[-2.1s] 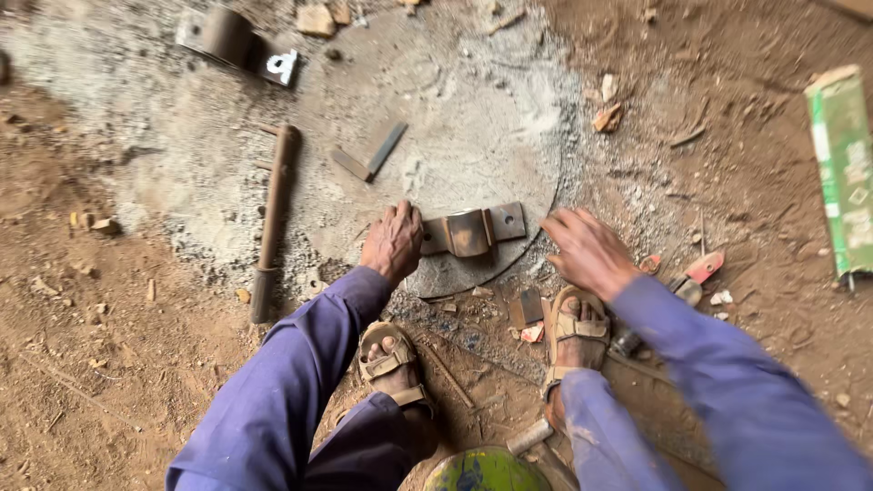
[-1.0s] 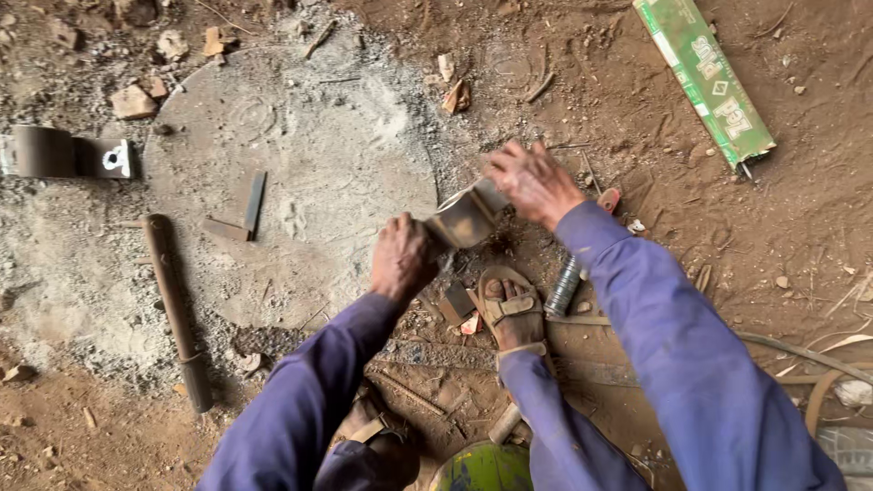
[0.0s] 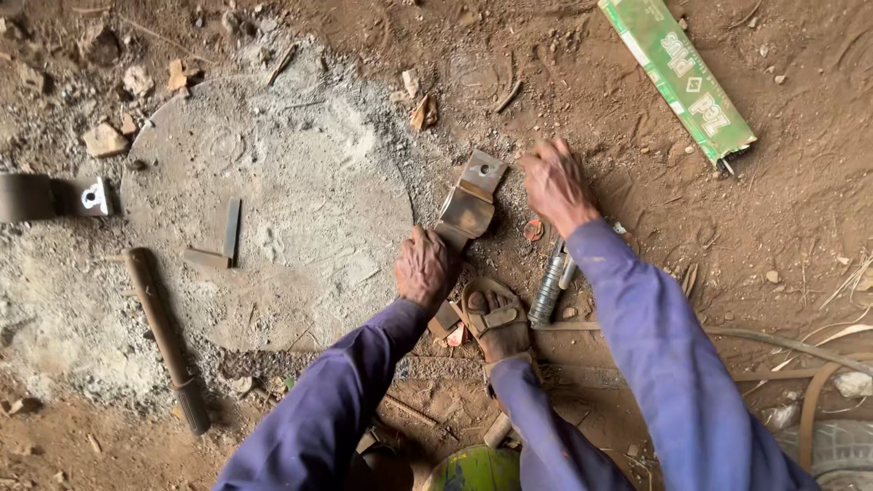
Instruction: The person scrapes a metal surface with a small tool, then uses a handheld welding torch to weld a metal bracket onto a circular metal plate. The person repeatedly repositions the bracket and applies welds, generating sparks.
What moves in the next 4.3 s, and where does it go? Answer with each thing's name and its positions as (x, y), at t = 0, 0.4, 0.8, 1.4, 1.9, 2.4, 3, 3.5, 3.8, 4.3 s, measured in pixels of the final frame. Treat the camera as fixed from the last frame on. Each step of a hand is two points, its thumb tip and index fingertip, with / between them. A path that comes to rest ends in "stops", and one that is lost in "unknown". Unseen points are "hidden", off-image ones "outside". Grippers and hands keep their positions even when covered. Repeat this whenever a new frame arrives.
rusty metal bracket with two holes: (468, 209) (484, 229) stops
flat rectangular brown scraper plate: hidden hidden (537, 167) (559, 212) (482, 331) (426, 288) (421, 255) (437, 266) (353, 116) (396, 113)
left hand: (453, 255)/(428, 249) (434, 260)/(419, 246) (407, 276)/(389, 260) (392, 293)/(385, 270) (449, 345)/(444, 318) (410, 284)/(403, 277) (394, 239)/(399, 237) (415, 247)/(421, 247) (341, 132)/(336, 122) (371, 125)/(371, 118)
right hand: (534, 170)/(525, 165) (543, 180)/(529, 162) (553, 187)/(542, 176) (588, 218)/(576, 210) (515, 330)/(506, 328) (499, 357)/(495, 335) (527, 367)/(524, 347) (527, 372)/(523, 350) (526, 388)/(518, 364) (543, 396)/(538, 374)

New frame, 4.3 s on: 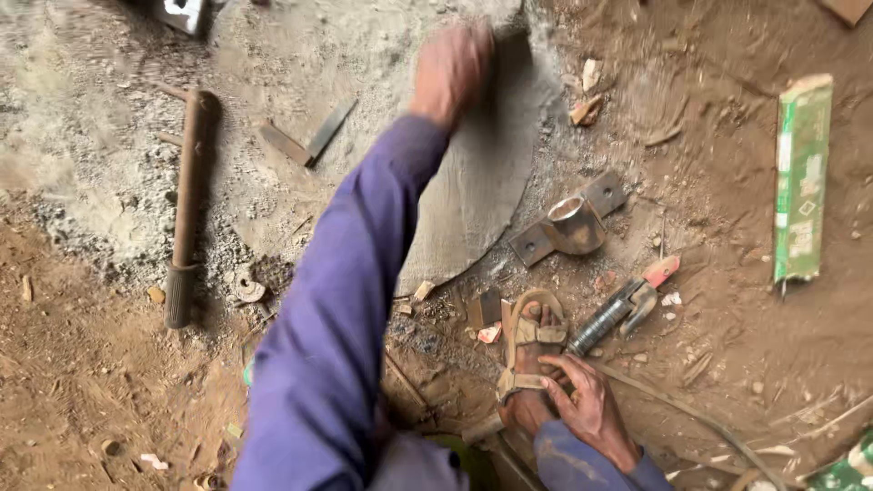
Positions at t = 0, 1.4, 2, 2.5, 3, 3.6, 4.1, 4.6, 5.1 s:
flat rectangular brown scraper plate: (502, 48) (287, 152) (278, 149) (444, 68) (437, 145) (444, 249) (476, 211) (469, 307) (381, 90)
L-shaped metal try square: (312, 149) (286, 108) (306, 126) (293, 132) stops
left hand: (470, 47)/(471, 39) (280, 174)/(282, 157) (280, 168)/(276, 162) (414, 92)/(420, 69) (409, 136)/(411, 132) (447, 280)/(453, 251) (449, 236)/(463, 213) (469, 322)/(478, 300) (350, 114)/(348, 109)
right hand: (544, 386)/(543, 365) (542, 373)/(541, 352) (532, 373)/(532, 348) (532, 382)/(532, 360) (533, 387)/(532, 365) (536, 383)/(536, 360) stops

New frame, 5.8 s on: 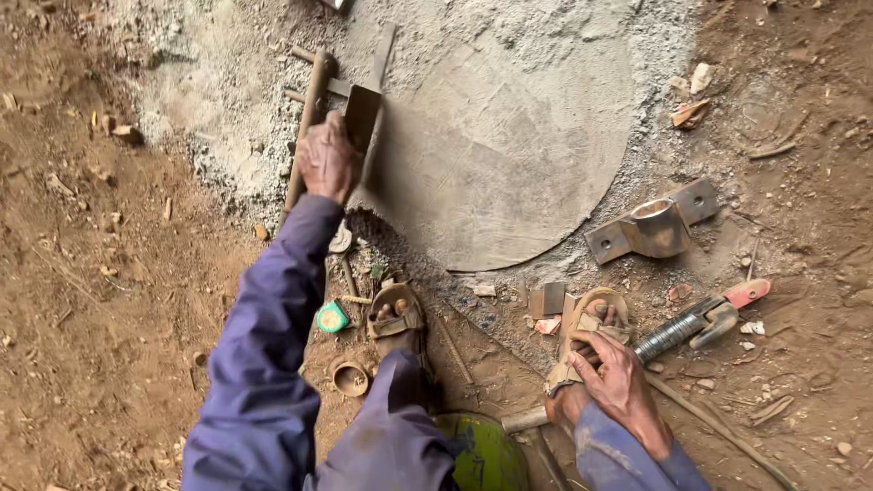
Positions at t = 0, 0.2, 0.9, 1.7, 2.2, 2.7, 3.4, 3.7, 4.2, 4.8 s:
flat rectangular brown scraper plate: (360, 117) (489, 198) (525, 198) (540, 63) (539, 100) outside outside (524, 5) (517, 43) (506, 105)
L-shaped metal try square: (377, 76) (356, 74) stops
left hand: (348, 126)/(360, 133) (460, 194)/(467, 185) (495, 174)/(501, 176) (514, 48)/(513, 51) (518, 84)/(519, 81) outside outside outside outside (468, 150)/(473, 133)
right hand: (571, 355)/(574, 336) (573, 355)/(575, 335) (568, 359)/(568, 340) (566, 360)/(569, 342) (569, 362)/(570, 342) (572, 366)/(571, 349) (585, 371)/(583, 349) (584, 373)/(584, 351) (589, 369)/(590, 347) (583, 356)/(584, 338)

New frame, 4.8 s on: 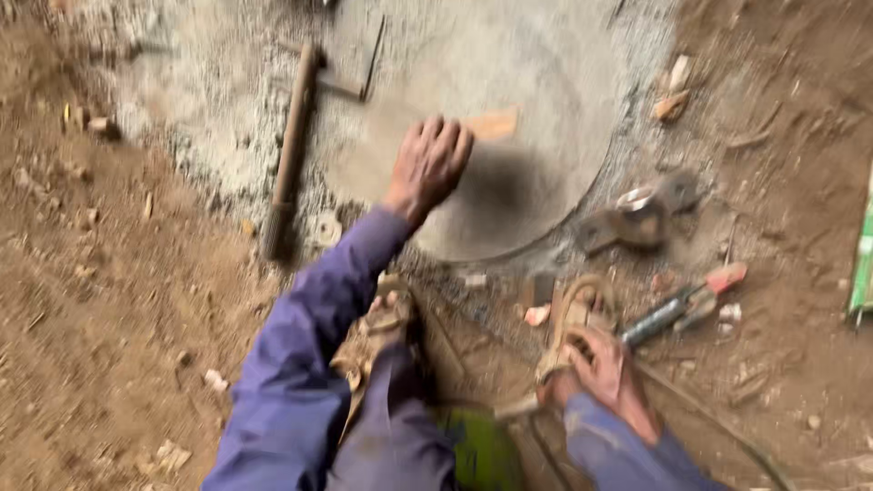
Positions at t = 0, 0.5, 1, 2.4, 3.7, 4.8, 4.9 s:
rusty metal bracket with two holes: (638, 215) (638, 215) (638, 215) (638, 215) (664, 229) (532, 201) (539, 199)
flat rectangular brown scraper plate: (484, 127) (481, 162) (477, 262) (478, 370) stops
left hand: (453, 170)/(458, 155) (454, 148)/(454, 146) (450, 260)/(459, 274) (372, 387)/(379, 356) (601, 248)/(601, 230) (477, 209)/(475, 192) (468, 201)/(468, 187)
right hand: (564, 372)/(565, 355) (556, 360)/(558, 341) (555, 365)/(554, 347) (647, 353)/(658, 343) (674, 215)/(663, 192) (581, 193)/(564, 171) (590, 206)/(584, 175)

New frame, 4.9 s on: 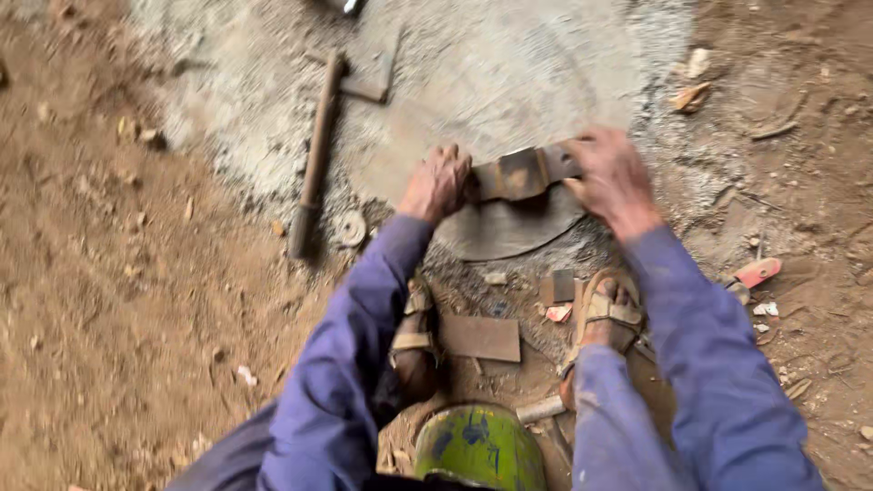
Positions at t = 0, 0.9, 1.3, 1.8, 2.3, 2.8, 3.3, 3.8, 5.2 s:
rusty metal bracket with two holes: (520, 173) (504, 215) stops
welding electrode holder with red tip: (737, 289) (754, 342) outside (860, 283) (537, 376) (488, 353) (493, 331) (493, 315) (484, 305)
left hand: (458, 183)/(458, 170) (319, 463)/(314, 402) (353, 424)/(343, 398) (348, 442)/(332, 428) (402, 415)/(411, 400) (443, 378)/(435, 365) (435, 404)/(440, 383) (439, 386)/(424, 380) (395, 377)/(411, 327)
right hand: (576, 184)/(569, 152) (749, 330)/(730, 332) (831, 331)/(837, 327) (800, 285)/outside (518, 378)/(554, 329) (472, 377)/(514, 323) (475, 348)/(514, 300) (478, 332)/(515, 281) (469, 335)/(510, 281)

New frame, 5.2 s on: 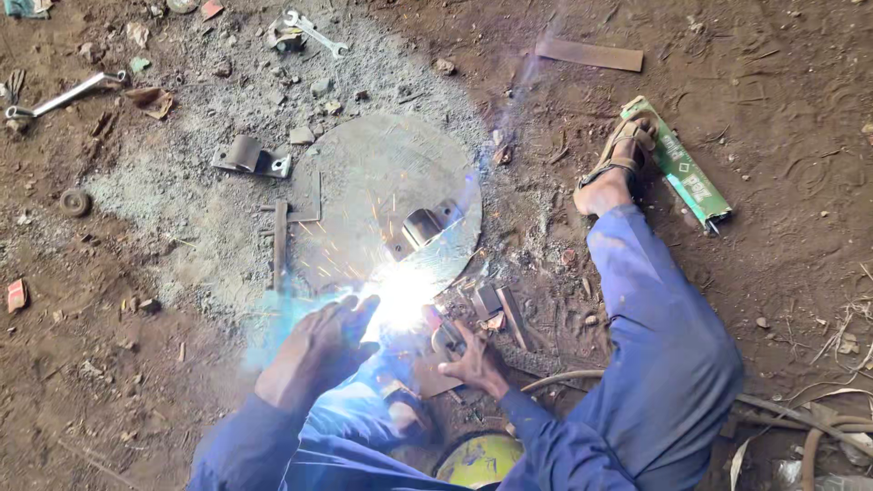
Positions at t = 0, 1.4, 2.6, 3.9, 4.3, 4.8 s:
welding electrode holder with red tip: (446, 338) (451, 350) (447, 339) (453, 324) (463, 318) (515, 297)
right hand: (444, 372)/(463, 322) (445, 381)/(465, 332) (441, 369)/(457, 322) (443, 352)/(467, 315) (451, 340)/(477, 310) (501, 289)/(523, 294)

